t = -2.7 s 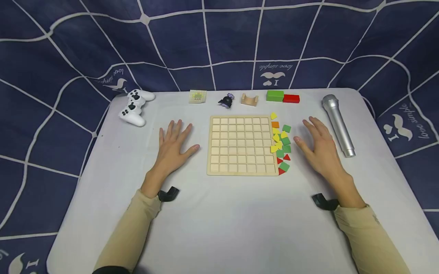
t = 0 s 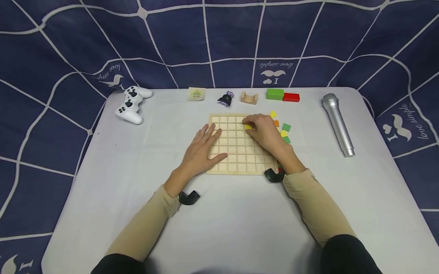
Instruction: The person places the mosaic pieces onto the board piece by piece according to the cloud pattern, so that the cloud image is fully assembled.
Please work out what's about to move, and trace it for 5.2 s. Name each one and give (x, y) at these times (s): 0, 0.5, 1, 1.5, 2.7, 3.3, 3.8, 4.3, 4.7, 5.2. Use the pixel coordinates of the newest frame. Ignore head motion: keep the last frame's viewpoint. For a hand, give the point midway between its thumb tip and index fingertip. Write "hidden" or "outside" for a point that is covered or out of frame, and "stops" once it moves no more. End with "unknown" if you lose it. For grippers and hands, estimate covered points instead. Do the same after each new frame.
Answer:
orange square mosaic tile: (276, 123) (276, 123) (275, 124) (276, 122) (238, 127) stops
yellow rounded mosaic tile: (274, 114) (274, 114) (274, 114) (274, 114) (274, 114) (273, 116) (273, 118) (277, 117) (250, 117) (230, 127)
right hand: (242, 126) (272, 116) (276, 123) (273, 122) (237, 126) (270, 111) (274, 117) (276, 118) (251, 114) (228, 123)

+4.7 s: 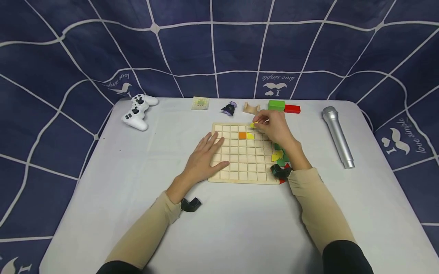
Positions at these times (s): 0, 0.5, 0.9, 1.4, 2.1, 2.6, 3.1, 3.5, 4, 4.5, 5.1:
yellow rounded mosaic tile: (252, 126) (233, 135) stops
yellow mosaic tile: (277, 140) (277, 140) (277, 140) (276, 140) (276, 140) (278, 138) (261, 141) stops
yellow rounded mosaic tile: (275, 158) (275, 158) (275, 158) (275, 158) (275, 158) (275, 158) (275, 158) (275, 156) (274, 155) (274, 154) (266, 150)
right hand: (254, 123) (231, 131) (231, 134) (251, 133) (274, 139) (276, 139) (260, 139) (257, 141) (257, 142) (271, 154) (262, 152)

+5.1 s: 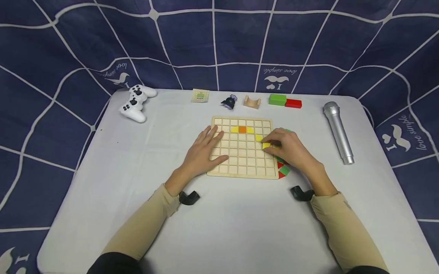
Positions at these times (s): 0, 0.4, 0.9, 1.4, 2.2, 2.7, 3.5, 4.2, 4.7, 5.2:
yellow rounded mosaic tile: hidden hidden hidden hidden (285, 139) (289, 138) (228, 133) (226, 138) stops
right hand: (262, 147) (257, 144) (258, 141) (266, 138) (285, 138) (288, 138) (226, 130) (225, 138) (255, 138) (278, 150)

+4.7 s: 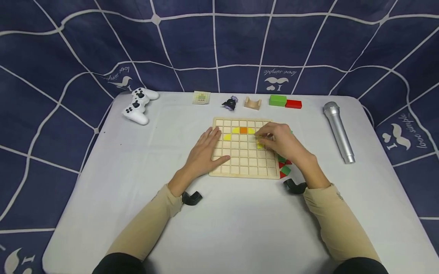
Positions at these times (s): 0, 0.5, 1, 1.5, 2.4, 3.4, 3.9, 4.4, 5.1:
yellow rounded mosaic tile: (280, 150) (280, 150) (283, 149) (278, 146) (227, 142) stops
right hand: (256, 139) (279, 150) (282, 152) (277, 147) (226, 140) (222, 142) stops

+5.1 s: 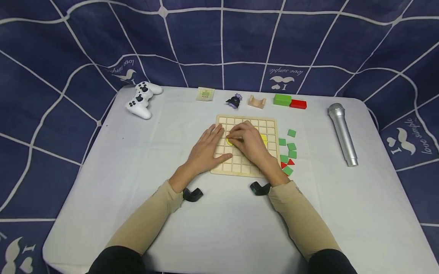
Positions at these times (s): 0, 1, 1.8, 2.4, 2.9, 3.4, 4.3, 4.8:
green square mosaic tile: (292, 132) (292, 132) (292, 132) (254, 131) (238, 135) stops
right hand: (225, 139) (241, 134) (292, 132) (251, 132) (235, 136) (241, 141) (283, 142) (283, 139)

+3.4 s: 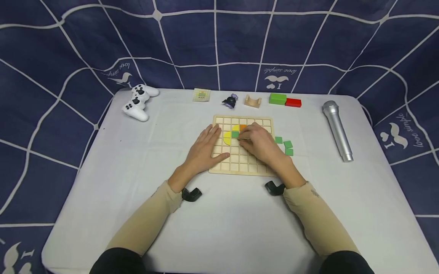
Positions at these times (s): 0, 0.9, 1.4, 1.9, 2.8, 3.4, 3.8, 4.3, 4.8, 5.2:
green square mosaic tile: (279, 140) (279, 139) (278, 138) (278, 134) (244, 135) stops
green square mosaic tile: (287, 144) (287, 144) (287, 144) (287, 144) (287, 144) (287, 144) (287, 144) (287, 144) (288, 143) (274, 136)
right hand: (237, 141) (279, 140) (279, 137) (276, 136) (242, 136) (241, 141) (250, 142) (289, 141) (291, 145) (277, 134)

